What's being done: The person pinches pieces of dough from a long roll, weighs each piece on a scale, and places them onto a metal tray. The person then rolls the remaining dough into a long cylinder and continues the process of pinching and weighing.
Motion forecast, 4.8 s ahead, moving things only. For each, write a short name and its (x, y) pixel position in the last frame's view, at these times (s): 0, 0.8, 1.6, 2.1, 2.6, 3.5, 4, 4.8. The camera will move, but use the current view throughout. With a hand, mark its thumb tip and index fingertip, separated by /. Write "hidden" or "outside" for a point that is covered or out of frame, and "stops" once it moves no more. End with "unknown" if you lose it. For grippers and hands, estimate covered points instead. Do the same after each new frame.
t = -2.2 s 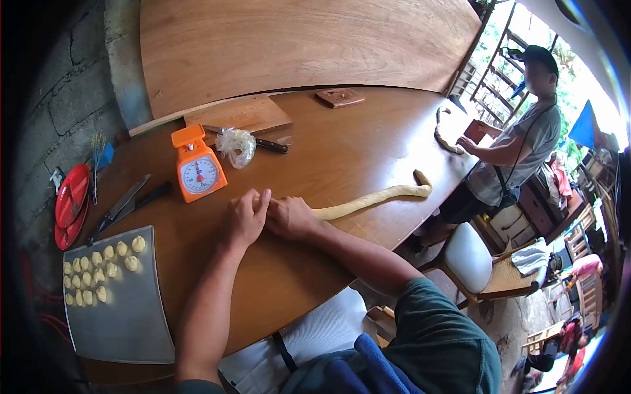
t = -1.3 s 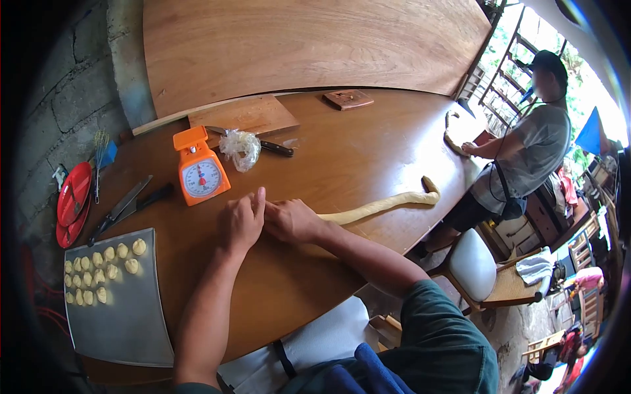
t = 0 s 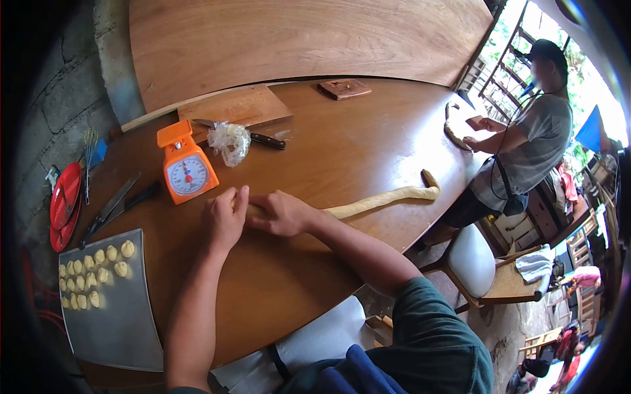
small dough piece: hidden hidden hidden hidden (233, 201) (211, 201) (222, 208) (247, 198)
left hand: (246, 188)/(237, 203) (250, 188)/(240, 203) (240, 181)/(239, 200) (250, 187)/(240, 203) (246, 185)/(237, 203) (217, 188)/(221, 193) (221, 196)/(227, 189) (248, 192)/(254, 188)
right hand: (250, 222)/(251, 206) (251, 220)/(250, 207) (250, 216)/(258, 201) (254, 221)/(257, 210) (242, 213)/(254, 221) (253, 222)/(258, 215) (255, 221)/(257, 213) (254, 204)/(251, 191)

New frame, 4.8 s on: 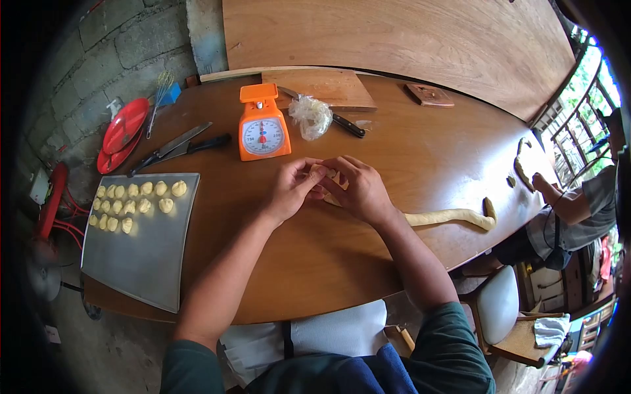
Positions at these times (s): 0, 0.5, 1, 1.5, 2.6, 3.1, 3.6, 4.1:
long dough roll: (426, 219) (426, 219) (426, 219) (426, 219) (446, 221) (447, 222) (444, 222) (437, 220)
small dough piece: (318, 173) (316, 176) (310, 170) (314, 180) (311, 157) (309, 158) (310, 157) (305, 150)
left hand: (322, 168)/(328, 166) (320, 171)/(325, 172) (315, 169)/(318, 164) (323, 180)/(322, 174) (315, 150)/(315, 143) stops
right hand: (324, 180)/(326, 167) (325, 180)/(325, 172) (325, 175)/(329, 169) (329, 184)/(327, 175) (333, 201)/(341, 191) (344, 200)/(353, 194) (340, 201)/(353, 192) (344, 195)/(354, 199)

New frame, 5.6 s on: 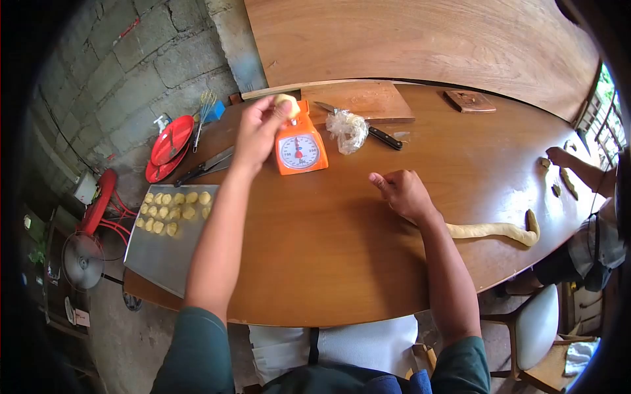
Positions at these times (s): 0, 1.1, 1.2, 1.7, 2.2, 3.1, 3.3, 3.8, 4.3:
left hand: (290, 104)/(294, 103) (281, 101)/(277, 100) (280, 99)/(275, 97) (277, 106)/(272, 100) (286, 96)/(282, 94) (282, 97)/(279, 96) (287, 97)/(283, 91) (293, 105)/(285, 99) (292, 100)/(288, 97)

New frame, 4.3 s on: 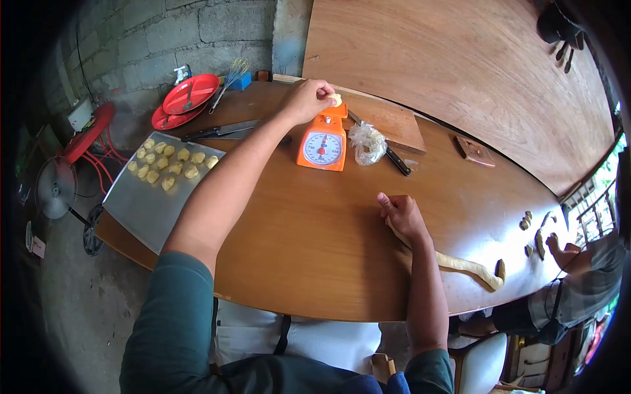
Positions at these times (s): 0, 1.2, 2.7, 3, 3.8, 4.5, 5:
long dough roll: (451, 262) (453, 263) (453, 264) (451, 267) (446, 266) (445, 271) (435, 262)
small dough piece: (334, 99) (334, 101) (336, 95) (299, 134) (185, 186) stops
left hand: (335, 101)/(331, 96) (330, 100)/(326, 95) (334, 99)/(330, 90) (301, 140)/(305, 126) (182, 189)/(180, 182) (352, 244)/(365, 217) (345, 226)/(347, 212)
right hand: (378, 194)/(387, 216) (378, 194)/(387, 217) (380, 195)/(388, 217) (380, 194)/(386, 215) (378, 198)/(386, 218) (366, 239)/(366, 224) (346, 218)/(344, 227)

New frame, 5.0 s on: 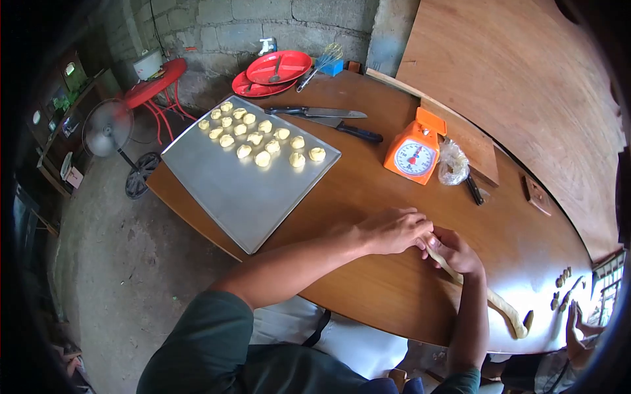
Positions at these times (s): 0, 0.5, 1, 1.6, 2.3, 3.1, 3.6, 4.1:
long dough roll: (492, 298) (485, 293) (485, 293) (477, 288) (482, 280) (485, 285) (485, 284) (480, 280)
left hand: (422, 242)/(428, 230) (429, 223)/(424, 220) (443, 237)/(443, 218) (427, 209)/(407, 218) (432, 221)/(416, 226) (417, 215)/(422, 222) (435, 239)/(440, 212) (430, 216)/(412, 221)
right hand: (427, 236)/(420, 243) (418, 237)/(415, 235) (425, 240)/(425, 239) (408, 244)/(421, 225) (417, 239)/(430, 227) (421, 236)/(420, 227) (423, 236)/(418, 232) (411, 241)/(427, 225)

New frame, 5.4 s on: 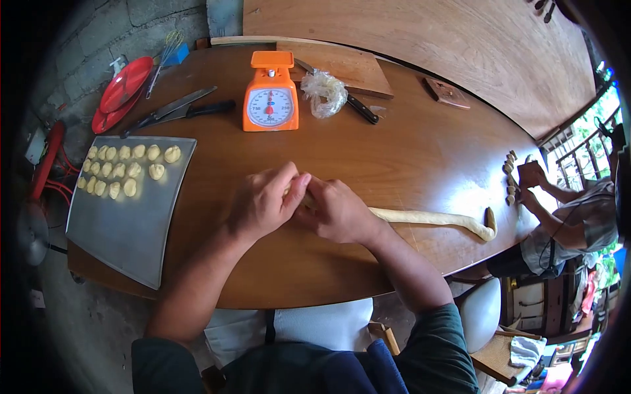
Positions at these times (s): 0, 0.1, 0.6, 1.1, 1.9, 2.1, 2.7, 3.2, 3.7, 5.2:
long dough roll: (410, 217) (404, 217) (382, 228) (433, 233) (418, 227) (402, 221) stops
small dough piece: hidden hidden (282, 183) (256, 166) (251, 172) (255, 178) (288, 177) (312, 161) (287, 187) (279, 156)
left hand: (307, 177)/(289, 185) (310, 182)/(291, 187) (296, 175)/(277, 183) (261, 145)/(258, 163) (256, 150)/(262, 140) (262, 157)/(266, 140) (284, 168)/(298, 153) (289, 176)/(303, 155) (290, 181)/(301, 156) (281, 166)/(285, 147)
right hand: (297, 211)/(301, 193) (297, 215)/(303, 202) (294, 211)/(295, 195) (343, 167)/(351, 163) (325, 177)/(329, 172) (311, 180)/(314, 165) (300, 187)/(301, 176) (316, 174)/(320, 161) (303, 189)/(300, 179) (304, 198)/(310, 181)

